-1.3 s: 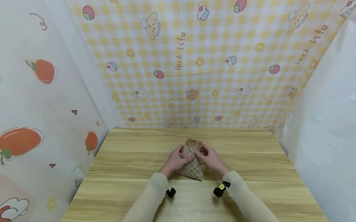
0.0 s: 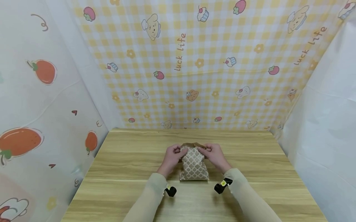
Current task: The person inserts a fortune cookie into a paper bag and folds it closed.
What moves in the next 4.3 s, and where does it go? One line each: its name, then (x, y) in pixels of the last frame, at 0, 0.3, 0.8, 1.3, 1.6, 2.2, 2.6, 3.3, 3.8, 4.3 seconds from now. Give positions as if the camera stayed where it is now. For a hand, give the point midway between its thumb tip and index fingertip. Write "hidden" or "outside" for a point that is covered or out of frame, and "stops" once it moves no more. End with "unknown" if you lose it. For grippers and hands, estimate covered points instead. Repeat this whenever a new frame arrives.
right hand: (196, 150) (197, 150) (199, 150) (199, 150) (200, 149) (201, 149) (201, 149) (200, 149) (190, 149) (187, 152)

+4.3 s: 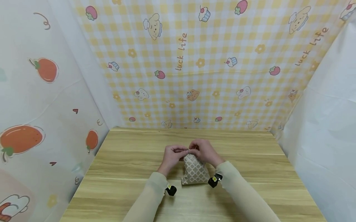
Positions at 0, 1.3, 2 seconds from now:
right hand: (187, 152) (195, 153) (197, 151)

